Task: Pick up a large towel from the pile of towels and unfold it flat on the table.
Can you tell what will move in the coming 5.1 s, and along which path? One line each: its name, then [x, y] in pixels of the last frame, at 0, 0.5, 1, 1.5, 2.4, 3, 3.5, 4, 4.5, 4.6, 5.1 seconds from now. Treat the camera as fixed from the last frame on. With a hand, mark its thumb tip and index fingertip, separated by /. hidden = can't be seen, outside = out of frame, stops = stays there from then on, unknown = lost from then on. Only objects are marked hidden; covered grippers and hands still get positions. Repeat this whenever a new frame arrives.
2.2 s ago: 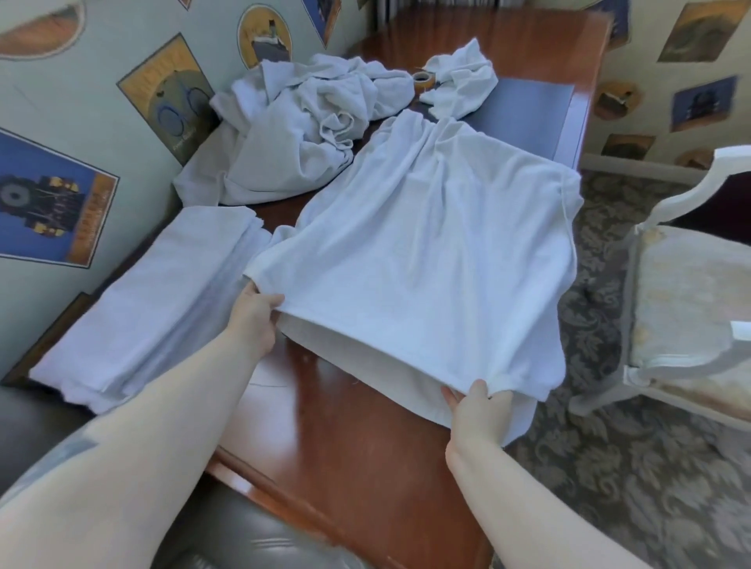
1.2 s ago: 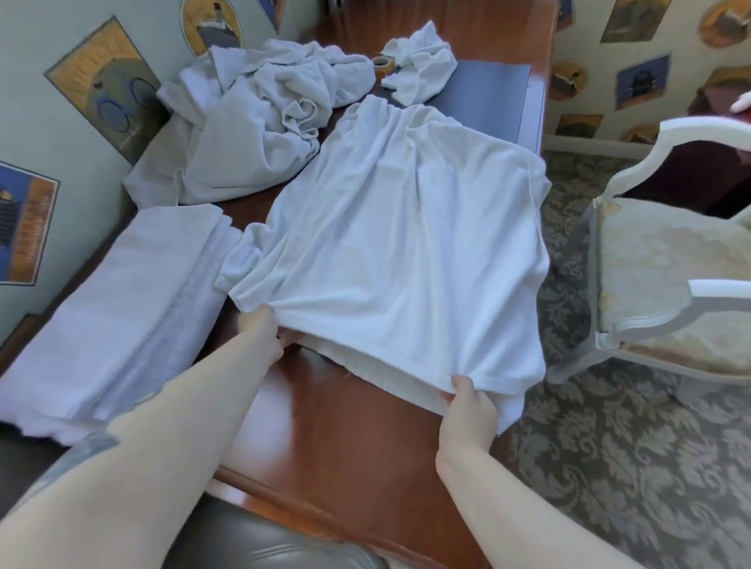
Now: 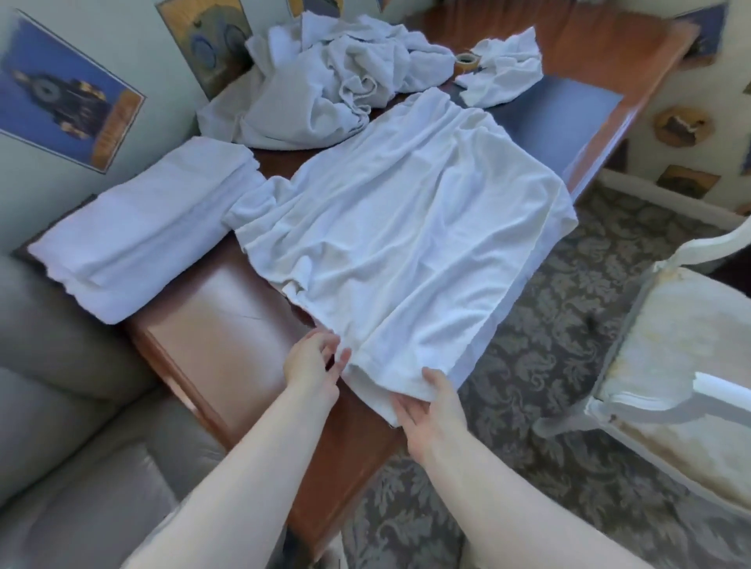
large white towel: [411, 246] [422, 246] [451, 238] [484, 228] [487, 213] [445, 215] [414, 204] [393, 157] [393, 140] [401, 146] [443, 161]
left hand: [335, 342]/[325, 329] [381, 412]/[366, 408] [410, 382]/[411, 384] [424, 370]/[431, 359] [427, 321]/[425, 307] [411, 309]/[426, 306] [397, 263]/[392, 265] [362, 187]/[362, 185] [365, 174]/[359, 169] [375, 187]/[371, 186] [397, 282]/[398, 277]
right hand: [412, 368]/[412, 375] [407, 403]/[410, 396] [423, 388]/[415, 384] [455, 377]/[450, 375] [495, 324]/[486, 320] [485, 257]/[482, 261] [484, 210]/[499, 202] [434, 166]/[444, 148] [445, 145]/[438, 131] [458, 155]/[451, 147] [504, 179]/[498, 178]

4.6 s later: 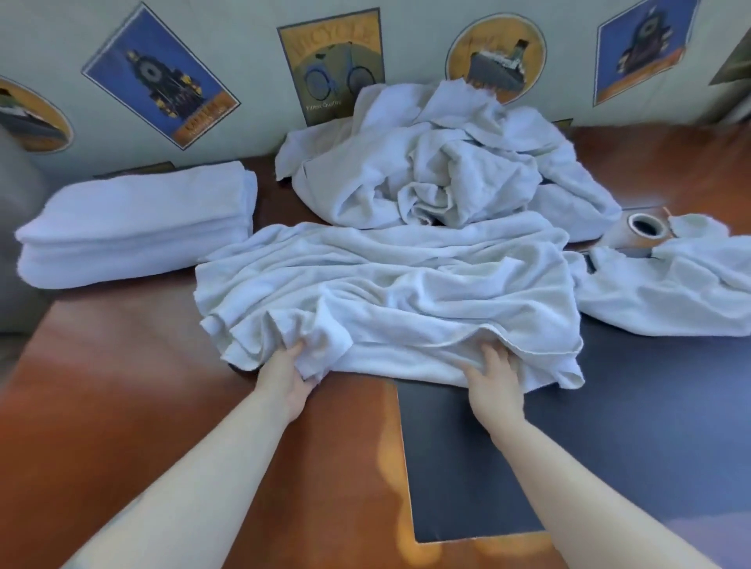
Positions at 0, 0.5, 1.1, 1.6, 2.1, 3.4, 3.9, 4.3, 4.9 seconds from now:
large white towel: [397, 302] [387, 374] [344, 417] [342, 421] [350, 414] [379, 393] [373, 391] [397, 402] [420, 413]
left hand: [310, 333]/[315, 326] [193, 476]/[196, 473] [128, 542]/[88, 537] [346, 544]/[359, 536] [483, 526]/[476, 469] [549, 518]/[549, 503] [573, 534]/[568, 511] [544, 560]/[565, 560] [603, 506]/[591, 449]
right hand: [469, 362]/[481, 339] [471, 460]/[486, 440] [373, 544]/[379, 543] [417, 541]/[411, 524] [518, 513]/[510, 481] [645, 453]/[623, 451] [714, 503]/[728, 518] [697, 522]/[703, 523] [674, 463]/[685, 451]

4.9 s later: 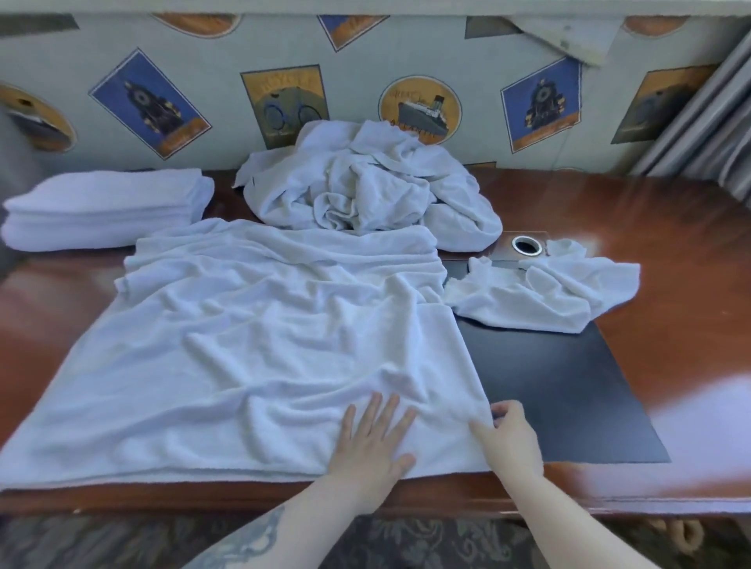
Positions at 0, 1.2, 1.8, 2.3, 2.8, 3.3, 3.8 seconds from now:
large white towel: [276, 358] [236, 358] [242, 356] [249, 354] [254, 355] [193, 359] [169, 370]
left hand: [410, 446]/[412, 401] [174, 479]/[173, 482] [169, 469]/[170, 479] [140, 505]/[147, 504] [130, 480]/[131, 475] [19, 486]/[24, 478] outside
right hand: [480, 420]/[493, 413] [241, 509]/[224, 488] [228, 492]/[215, 481] [229, 498]/[205, 491] [169, 489]/[165, 485] [91, 502]/[80, 497] [74, 534]/[61, 512]

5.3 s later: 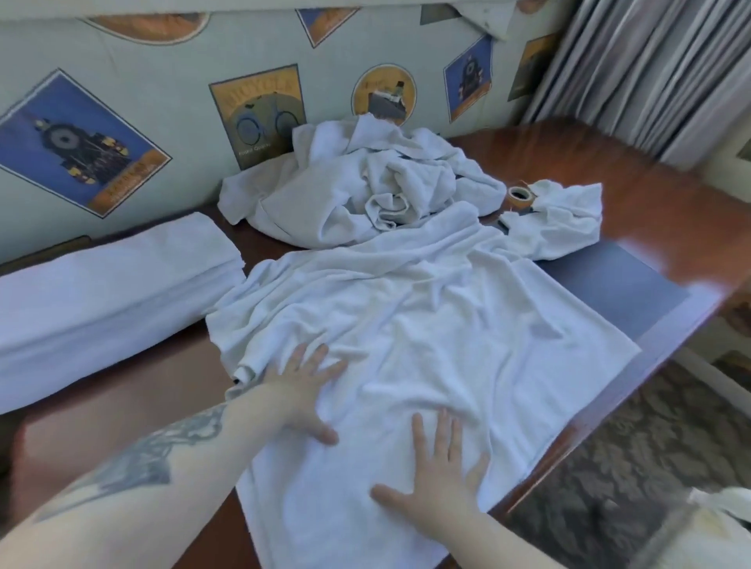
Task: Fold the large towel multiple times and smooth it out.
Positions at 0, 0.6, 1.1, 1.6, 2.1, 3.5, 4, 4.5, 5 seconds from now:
large white towel: [405, 358] [376, 386] [386, 398] [382, 389] [347, 413] [429, 399] [452, 358] [444, 335] [419, 342]
left hand: [335, 439]/[342, 357] [350, 495]/[286, 422] [408, 361]/[416, 345] [447, 384]/[445, 334] [368, 351]/[324, 321] [463, 371]/[385, 345] [462, 299]/[387, 305] [318, 304]/[325, 292] [286, 313]/[275, 313]
right hand: [373, 484]/[431, 413] [392, 511]/[390, 409] [432, 544]/[425, 451] [394, 519]/[420, 435] [447, 439]/[431, 386] [475, 366]/[478, 322] [486, 318]/[464, 274] [469, 272]/[457, 259] [335, 292]/[315, 284]

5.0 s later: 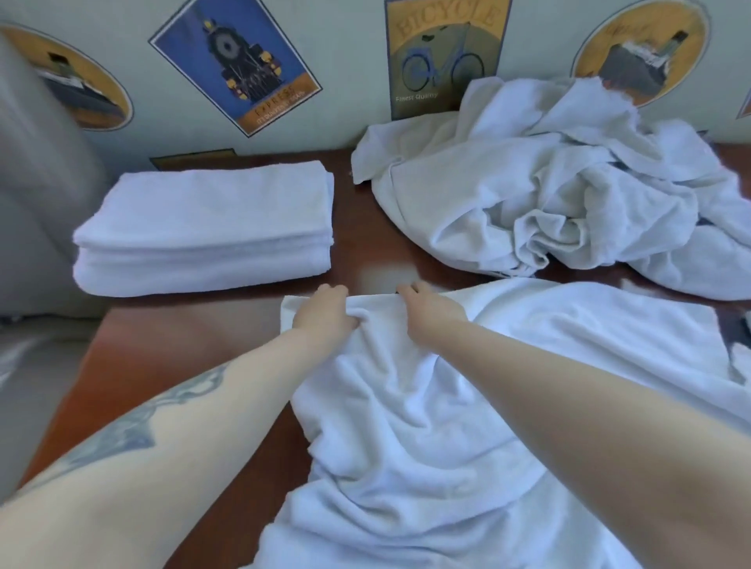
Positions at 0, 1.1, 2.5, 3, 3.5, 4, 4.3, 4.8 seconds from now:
large white towel: [493, 440] [513, 438] [525, 433] [540, 451] [587, 500] [556, 504] [554, 460] [539, 391]
left hand: [353, 316]/[342, 309] [513, 430]/[493, 366] [601, 349]/[582, 291] [650, 421]/[622, 362] [478, 533]/[436, 472] [453, 478]/[429, 423] [456, 426]/[433, 379] [457, 340]/[433, 302]
right hand: [420, 316]/[403, 293] [513, 415]/[532, 364] [659, 379]/[659, 336] [692, 423]/[695, 378] [578, 567]/[572, 500] [566, 500]/[559, 443] [566, 446]/[557, 394] [548, 345]/[542, 308]

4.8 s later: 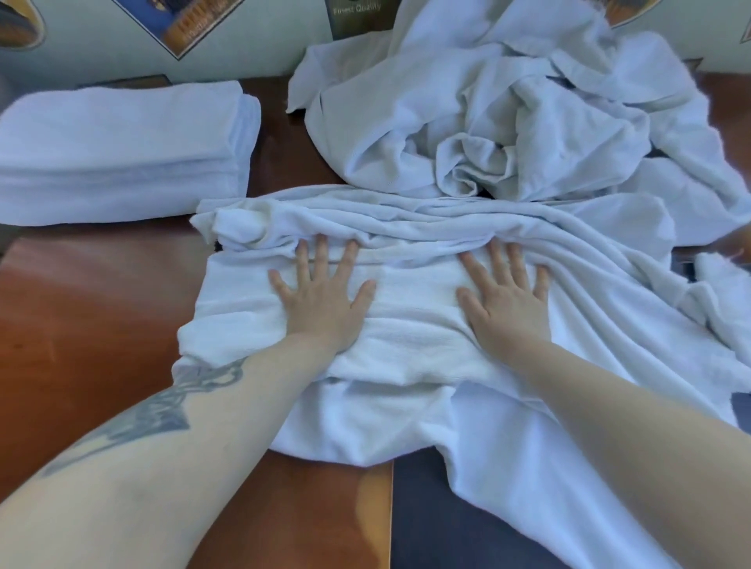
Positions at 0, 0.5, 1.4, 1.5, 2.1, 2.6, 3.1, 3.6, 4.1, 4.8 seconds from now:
large white towel: [452, 334] [454, 345] [380, 410] [392, 409] [382, 439] [390, 433] [348, 435] [298, 448] [288, 454] [293, 453]
left hand: [368, 279]/[349, 238] [246, 345]/[263, 323] [153, 464]/[165, 450] [148, 455]/[158, 446] [131, 484]/[88, 507] [132, 467]/[99, 496] [88, 522]/[53, 537] [83, 541]/[54, 541] [92, 537]/[99, 531] [102, 568]/outside
right hand: [466, 287]/[468, 249] [426, 358]/[420, 334] [246, 521]/[234, 521] [252, 523]/[241, 499] [271, 447]/[287, 428] [227, 484]/[253, 451] [225, 487]/[251, 491] [150, 552]/[166, 530] outside outside/[153, 557]

